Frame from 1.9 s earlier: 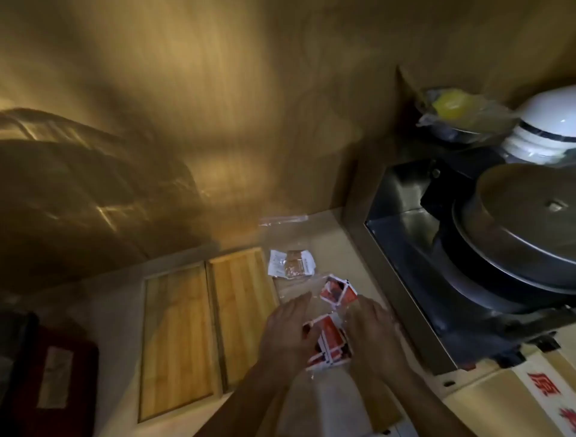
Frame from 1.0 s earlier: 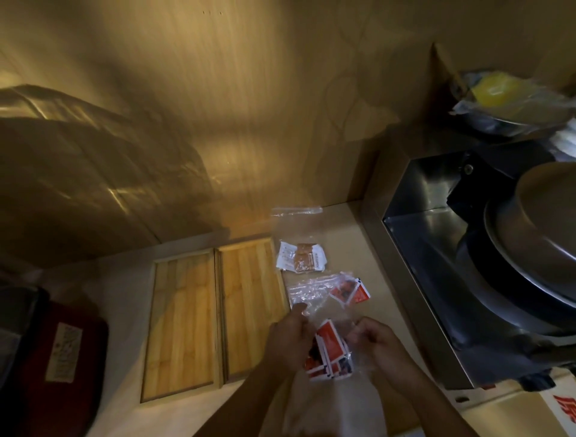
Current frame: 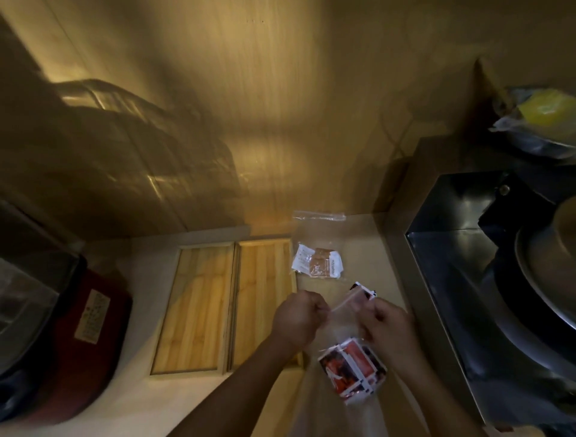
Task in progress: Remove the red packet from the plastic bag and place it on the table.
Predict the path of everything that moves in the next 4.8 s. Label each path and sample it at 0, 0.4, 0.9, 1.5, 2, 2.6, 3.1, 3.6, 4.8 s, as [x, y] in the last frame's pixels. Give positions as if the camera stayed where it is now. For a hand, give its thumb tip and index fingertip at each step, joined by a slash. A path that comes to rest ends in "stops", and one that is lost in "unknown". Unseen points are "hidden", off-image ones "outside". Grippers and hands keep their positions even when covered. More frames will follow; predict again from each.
clear plastic zip bag: [349, 347] [345, 358] [347, 357] [343, 349] [336, 333] [340, 330] [338, 328] [332, 319] [315, 301]
bunch of red packets: [352, 369] [347, 378] [349, 376] [348, 367] [341, 362] [341, 354] [341, 350] [335, 345] [302, 323]
left hand: [325, 309]/[330, 314] [336, 322]/[336, 330] [324, 322]/[333, 326] [328, 313]/[333, 316] [336, 309]/[332, 316] [329, 294]/[334, 303] [329, 293]/[323, 314] [310, 279]/[306, 295] [307, 305]/[288, 298]
right hand: [350, 303]/[356, 324] [333, 310]/[335, 327] [332, 312]/[334, 328] [335, 310]/[336, 321] [339, 310]/[342, 323] [329, 284]/[337, 308] [329, 290]/[340, 310] [348, 293]/[361, 306] [347, 265]/[357, 286]

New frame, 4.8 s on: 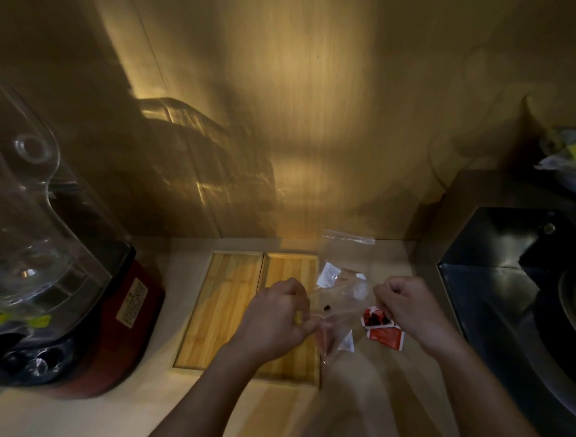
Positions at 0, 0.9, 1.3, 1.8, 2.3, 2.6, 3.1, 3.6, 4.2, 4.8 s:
clear plastic zip bag: [340, 315] [342, 287] [320, 279] [307, 309] [302, 316] [294, 310] [287, 305] [285, 297] [287, 259] [293, 239]
bunch of red packets: [326, 335] [330, 319] [333, 327] [349, 335] [335, 331] [305, 324] [290, 322] [283, 313] [280, 317] [280, 317]
left hand: [333, 317]/[313, 309] [321, 266]/[322, 273] [284, 253]/[289, 257] [264, 308]/[269, 308] [270, 324]/[266, 329] [265, 332]/[266, 333] [293, 286]/[313, 251] [290, 270]/[291, 273] [275, 245]/[272, 244] [278, 223]/[276, 223]
right hand: [375, 285]/[384, 306] [353, 306]/[346, 306] [354, 305]/[337, 304] [340, 317]/[343, 302] [344, 303]/[335, 301] [336, 293]/[326, 302] [304, 290]/[296, 300] [322, 302]/[316, 297] [319, 252]/[314, 257] [315, 239]/[314, 235]

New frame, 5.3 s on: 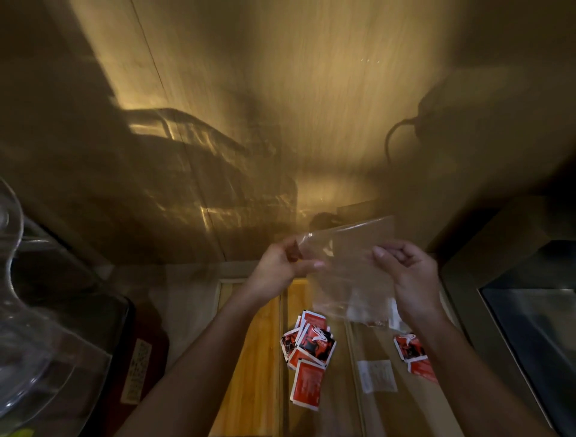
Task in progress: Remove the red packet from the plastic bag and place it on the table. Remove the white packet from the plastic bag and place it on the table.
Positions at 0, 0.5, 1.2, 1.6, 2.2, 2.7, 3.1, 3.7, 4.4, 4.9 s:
clear plastic zip bag: [349, 270] [359, 314] outside [408, 434] [405, 418] stops
clear plastic zip bag: [371, 281] [371, 281] [371, 281] [371, 281] [371, 287] [376, 280] [393, 280] [405, 323] [395, 370] [373, 374]
bunch of white and brown packets: [373, 311] [373, 311] [373, 311] [373, 311] [372, 313] [374, 309] [381, 303] [389, 348] [400, 394] [380, 398]
left hand: [322, 264]/[321, 245] [335, 293]/[334, 295] [384, 402]/[379, 409] [375, 374]/[368, 370] [349, 276]/[338, 265] [361, 269]/[361, 266] [375, 261]/[383, 263] [402, 291]/[408, 299] [388, 314]/[382, 343] [352, 344]/[363, 356]
right hand: [374, 250]/[375, 246] [400, 311]/[399, 307] [459, 423]/[459, 423] [455, 396]/[450, 406] [399, 293]/[398, 294] [391, 280]/[390, 284] [418, 281]/[423, 272] [433, 298]/[428, 311] [393, 351]/[418, 362] [363, 368]/[382, 372]

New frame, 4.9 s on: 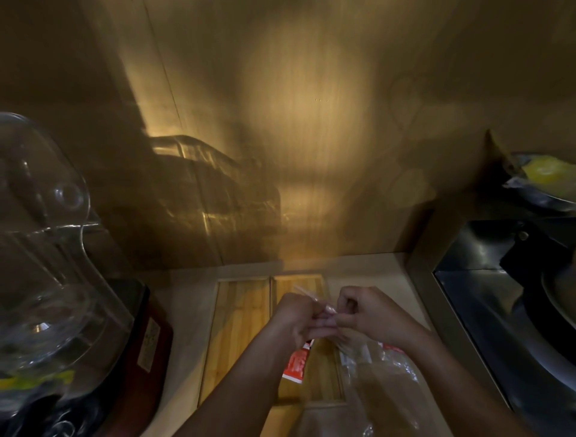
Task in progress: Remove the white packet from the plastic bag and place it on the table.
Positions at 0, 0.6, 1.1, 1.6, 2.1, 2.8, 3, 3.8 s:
clear plastic zip bag: [340, 329] [334, 332] [342, 329] [334, 323] [338, 312] [331, 319] [328, 312] [243, 341]
bunch of white and brown packets: [347, 347] [330, 349] [334, 345] [334, 331] [336, 323] [318, 352] [312, 352] [257, 362]
left hand: [323, 306]/[330, 311] [348, 295]/[334, 304] [332, 304]/[332, 315] [301, 300]/[295, 288] [320, 293]/[313, 289] [306, 310]/[314, 316] [293, 301]/[304, 316] [224, 346]/[233, 353]
right hand: [330, 318]/[342, 318] [340, 309]/[343, 323] [351, 297]/[358, 309] [355, 291]/[359, 299] [358, 280]/[368, 298] [347, 265]/[353, 286] [355, 251]/[347, 267] [269, 345]/[267, 343]

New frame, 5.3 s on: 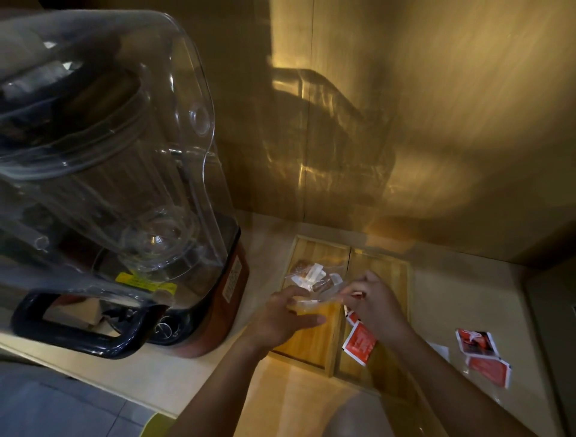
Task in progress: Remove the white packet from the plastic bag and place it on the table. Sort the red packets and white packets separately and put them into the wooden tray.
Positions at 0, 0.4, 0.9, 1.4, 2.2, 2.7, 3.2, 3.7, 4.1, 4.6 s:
clear plastic zip bag: [320, 293] [316, 286] [315, 282] [314, 321] [300, 336] [294, 357] [299, 362] [355, 316] [407, 335] [463, 418]
bunch of white and brown packets: [314, 278] [309, 273] [311, 282] [312, 287] [310, 295] stops
left hand: [321, 315]/[313, 300] [306, 288]/[306, 293] [298, 259]/[306, 258] [300, 311]/[303, 294] [283, 329]/[288, 327] [282, 342]/[271, 359] [279, 337]/[269, 353] [333, 301]/[331, 301] [381, 321]/[383, 326] [416, 399]/[437, 412]
right hand: [337, 290]/[336, 294] [339, 282]/[338, 287] [333, 270]/[332, 273] [339, 316]/[334, 323] [329, 325]/[324, 344] [325, 355]/[325, 358] [335, 349]/[345, 357] [382, 318]/[372, 303] [435, 335]/[445, 342] [502, 422]/[510, 434]

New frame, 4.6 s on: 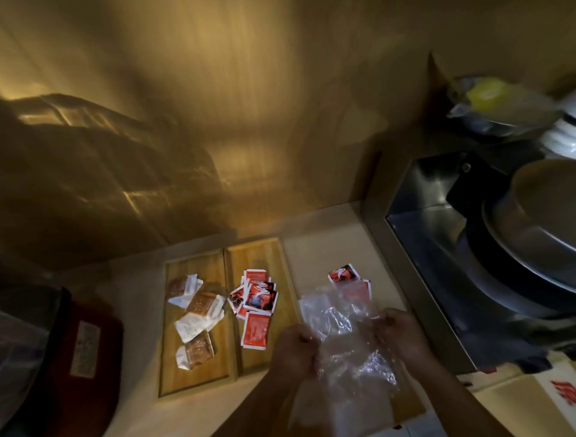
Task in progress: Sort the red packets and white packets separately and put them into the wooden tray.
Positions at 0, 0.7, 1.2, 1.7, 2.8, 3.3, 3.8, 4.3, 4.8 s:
bunch of red packets: [255, 305] [255, 305] [255, 305] [255, 305] [255, 305] [255, 305] [255, 305] [255, 294] [255, 289]
red and black packet: [343, 275] [343, 275] [343, 275] [345, 277] [303, 252] [264, 302] [256, 322] hidden hidden
red packet: [356, 291] [356, 291] [356, 291] [354, 291] [353, 253] [288, 297] [276, 325] [282, 322] [278, 321]
left hand: [310, 351]/[320, 353] [315, 304]/[312, 312] [323, 266]/[328, 264] [346, 279]/[326, 267] [298, 256]/[295, 265] [268, 292]/[279, 305] [263, 328]/[260, 333] [282, 321]/[262, 297] [276, 307]/[256, 297]
right hand: [370, 328]/[372, 335] [380, 304]/[380, 314] [365, 284]/[365, 278] [346, 290]/[362, 287] [349, 257]/[347, 263] [289, 303]/[296, 296] [282, 312]/[283, 314] [328, 286]/[325, 290] [315, 310]/[321, 297]

